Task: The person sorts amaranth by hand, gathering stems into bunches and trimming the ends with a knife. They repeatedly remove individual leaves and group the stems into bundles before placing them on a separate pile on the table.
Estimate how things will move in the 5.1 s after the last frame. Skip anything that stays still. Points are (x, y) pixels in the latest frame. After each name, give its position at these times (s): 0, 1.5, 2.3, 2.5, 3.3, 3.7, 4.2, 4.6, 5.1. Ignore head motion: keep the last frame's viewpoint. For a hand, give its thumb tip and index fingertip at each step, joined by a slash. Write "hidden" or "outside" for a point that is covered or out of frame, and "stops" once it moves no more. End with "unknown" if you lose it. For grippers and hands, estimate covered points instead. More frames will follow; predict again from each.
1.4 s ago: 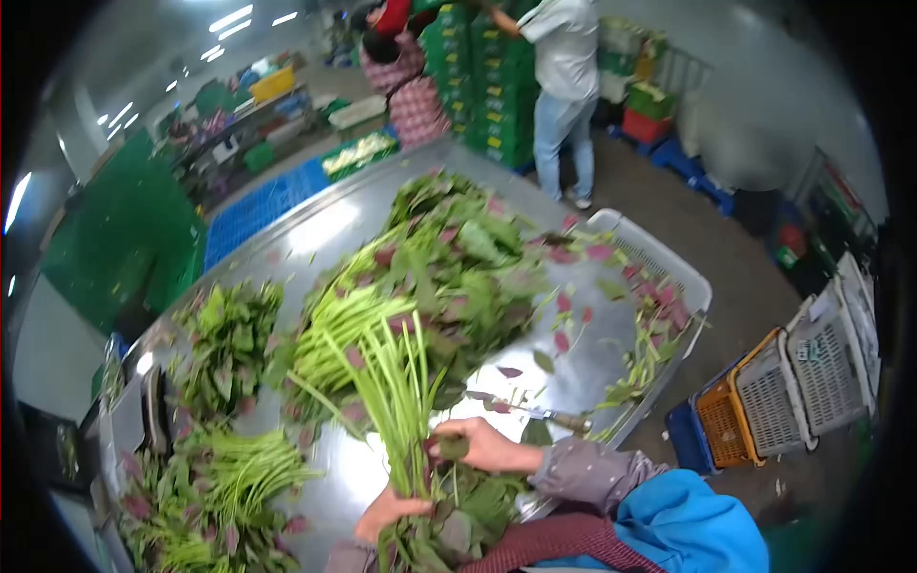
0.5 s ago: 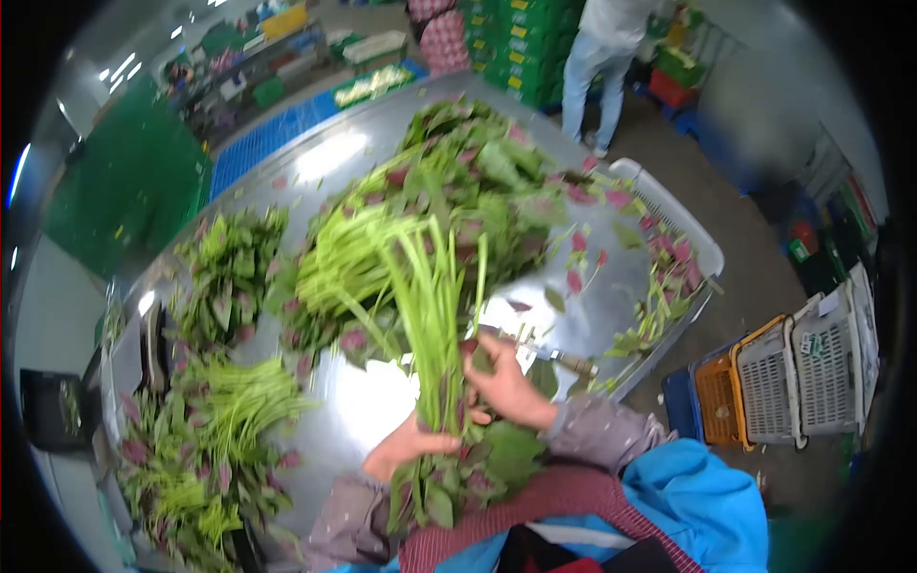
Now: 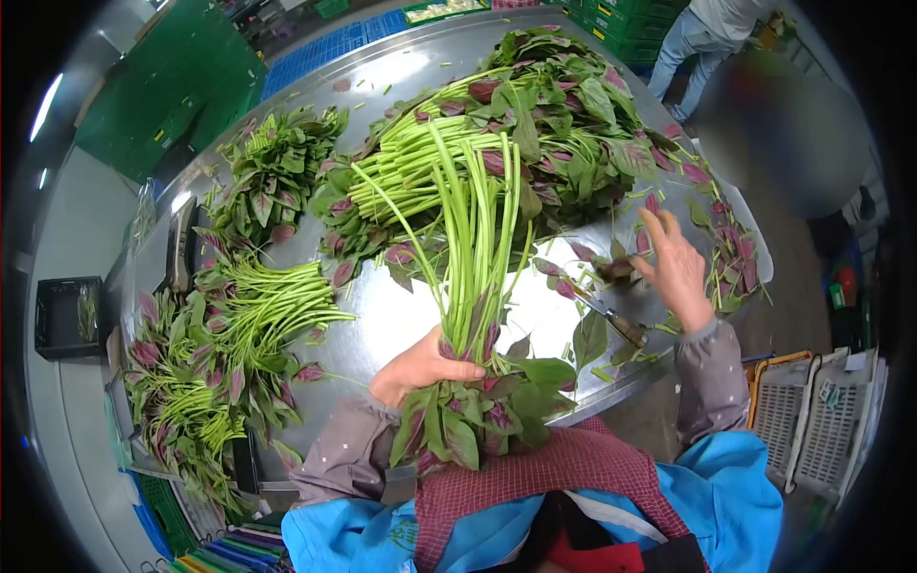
loose bunch of red-green amaranth: (470, 322) (444, 428) (440, 305) (453, 323) (434, 270) (458, 279) (482, 323) (462, 321) (459, 315)
left hand: (485, 376)/(491, 316) (420, 446)/(471, 410) (482, 383)/(486, 354) (475, 387)/(497, 377) (305, 344)/(316, 351) (465, 358)/(477, 363) (507, 391)/(523, 376) (519, 397)/(520, 380) (519, 395)/(523, 380)
right hand: (644, 238)/(652, 215) (546, 470)/(504, 443) (519, 396)/(514, 386) (513, 389)/(506, 386) (634, 286)/(628, 285) (508, 367)/(500, 362) (518, 408)/(515, 422) (513, 368)/(518, 356) (497, 332)/(501, 313)

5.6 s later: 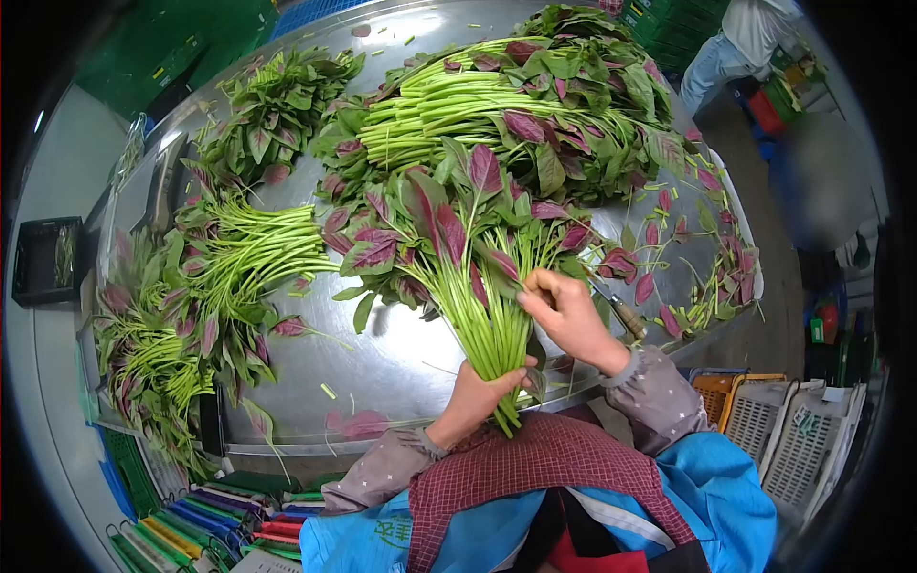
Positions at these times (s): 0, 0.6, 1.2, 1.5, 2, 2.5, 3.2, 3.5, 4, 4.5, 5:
loose bunch of red-green amaranth: (464, 279) (462, 284) (468, 279) (451, 242) (533, 293) (518, 293) (495, 274) (494, 271) (493, 261) (505, 260) (508, 259)
left hand: (522, 370)/(524, 355) (525, 380)/(527, 358) (522, 379)/(523, 363) (485, 358)/(478, 318) (491, 376)/(474, 342) (531, 397)/(535, 381) (522, 368)/(518, 355) (522, 376)/(518, 359) (516, 369)/(505, 353) (517, 367)/(501, 354) (511, 360)/(496, 354)
right hand: (523, 295)/(530, 299) (498, 299)/(494, 276) (596, 358)/(600, 348) (496, 373)/(494, 319) (504, 348)/(491, 343) (525, 342)/(512, 346) (574, 391)/(567, 387) (541, 288)/(552, 272) (568, 302)/(562, 281) (498, 316)/(504, 305) (491, 313)/(511, 293)

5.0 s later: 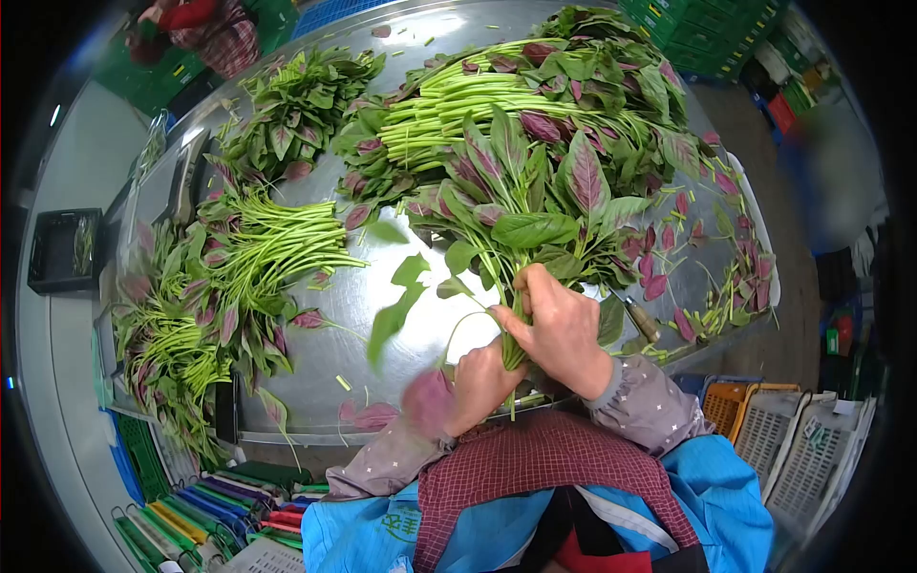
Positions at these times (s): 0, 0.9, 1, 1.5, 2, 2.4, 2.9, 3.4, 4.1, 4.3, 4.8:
loose bunch of red-green amaranth: (523, 258) (512, 263) (508, 264) (503, 268) (488, 241) (474, 242) (460, 240) (445, 243) (447, 240) (448, 240) (439, 247)
left hand: (523, 358)/(509, 352) (524, 361)/(517, 348) (526, 366)/(519, 350) (525, 359)/(524, 347) (525, 365)/(521, 342) (526, 362)/(521, 340) (522, 342)/(516, 324) (512, 335)/(507, 323) (514, 337)/(508, 321) (511, 337)/(503, 317) (512, 332)/(500, 313)
right hand: (503, 310)/(524, 291) (534, 388)/(534, 375) (543, 337)/(544, 317) (551, 425)/(548, 421) (550, 313)/(551, 293) (554, 265)/(551, 257) (525, 324)/(542, 322) (525, 299)/(500, 254) (537, 260)/(536, 244) (523, 386)/(523, 376) (498, 273)/(502, 252)

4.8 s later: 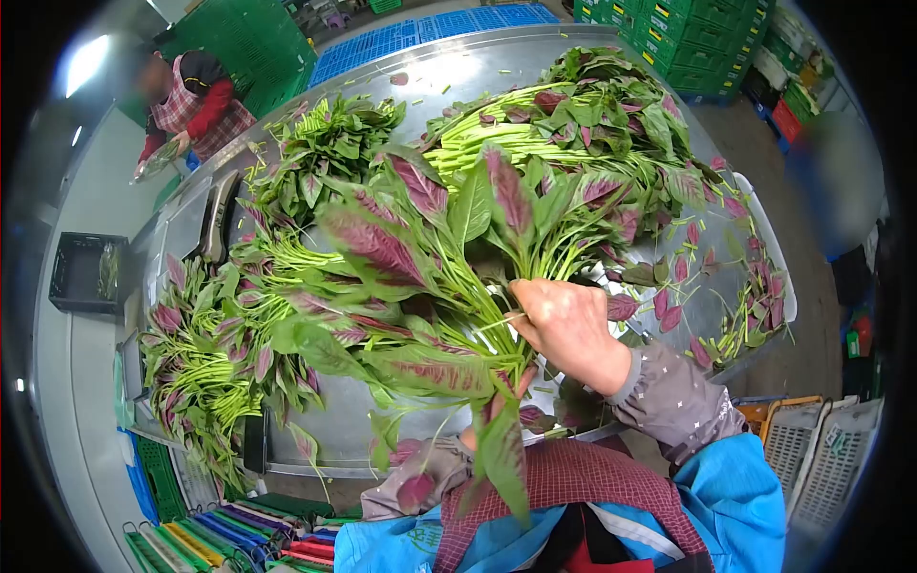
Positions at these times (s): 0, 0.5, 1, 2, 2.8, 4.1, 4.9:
loose bunch of red-green amaranth: (466, 294) (472, 297) (466, 304) (477, 305) (470, 298) (444, 303) (433, 298)
left hand: (534, 370)/(523, 353) (524, 364)/(519, 353) (521, 363)/(516, 350) (521, 346)/(518, 316) (521, 363)/(521, 348) (527, 363)/(515, 342) (519, 363)/(513, 342)
right hand: (520, 317)/(523, 299) (590, 428)/(591, 417) (506, 348)/(490, 322) (486, 357)/(474, 328) (525, 348)/(520, 315) (509, 320)/(514, 309) (547, 367)/(546, 342)

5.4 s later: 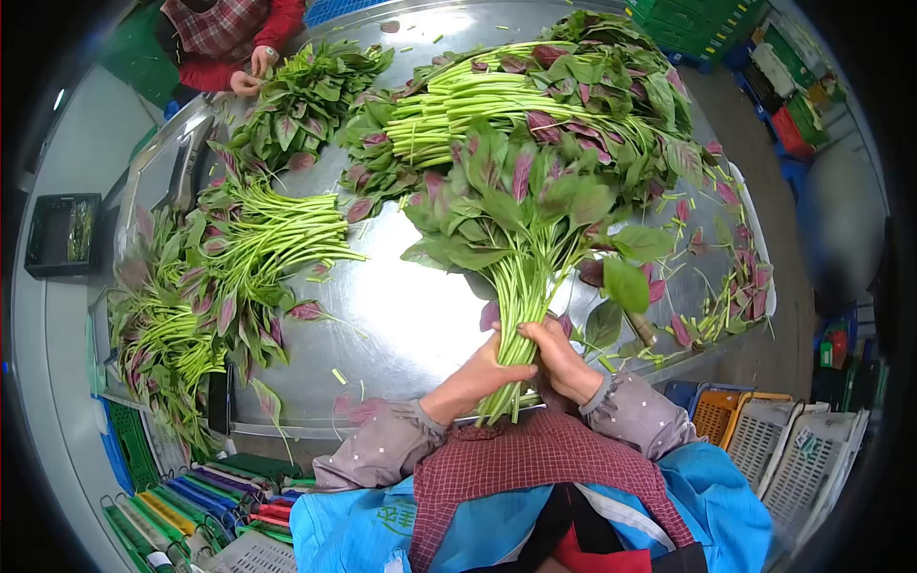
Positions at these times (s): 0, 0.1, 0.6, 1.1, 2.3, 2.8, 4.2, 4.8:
loose bunch of red-green amaranth: (523, 261) (521, 260) (522, 263) (500, 268) (501, 248) (509, 259) (268, 179) (277, 181)
left hand: (529, 367)/(522, 335) (525, 357)/(526, 339) (538, 362)/(540, 352) (523, 375)/(523, 359) (516, 356)/(508, 337) (521, 355)/(523, 330) (323, 190)/(315, 173) (355, 213)/(319, 196)
right hand: (522, 328)/(504, 320) (530, 326)/(508, 322) (539, 330)/(526, 331) (548, 294)/(526, 310) (547, 266)/(553, 241) (478, 393)/(444, 371) (466, 350)/(453, 333) (547, 147)/(545, 133)

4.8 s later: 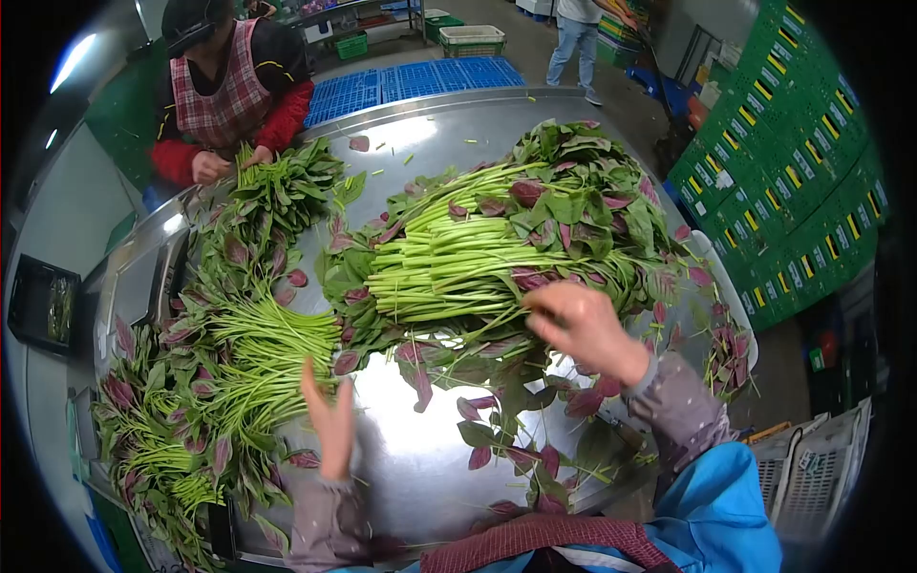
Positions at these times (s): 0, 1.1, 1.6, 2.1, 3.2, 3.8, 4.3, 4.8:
thick-stemmed bundle of amaranth: (523, 179) (506, 176) (520, 162) (514, 183) (730, 227) (562, 410) (526, 471) (511, 468)
left hand: (347, 381)/(307, 359) (421, 460)/(422, 450) (421, 460)/(422, 450) (422, 458)/(424, 449) (503, 434)/(489, 393) (518, 447)/(482, 364) (458, 424)/(455, 390) (457, 429)/(452, 406)
right hand: (535, 319)/(532, 304) (516, 201)/(490, 166) (522, 170)/(503, 153) (511, 193)/(497, 173) (783, 165)/(714, 126) (548, 433)/(547, 395) (530, 471)/(540, 427) (578, 382)/(578, 369)

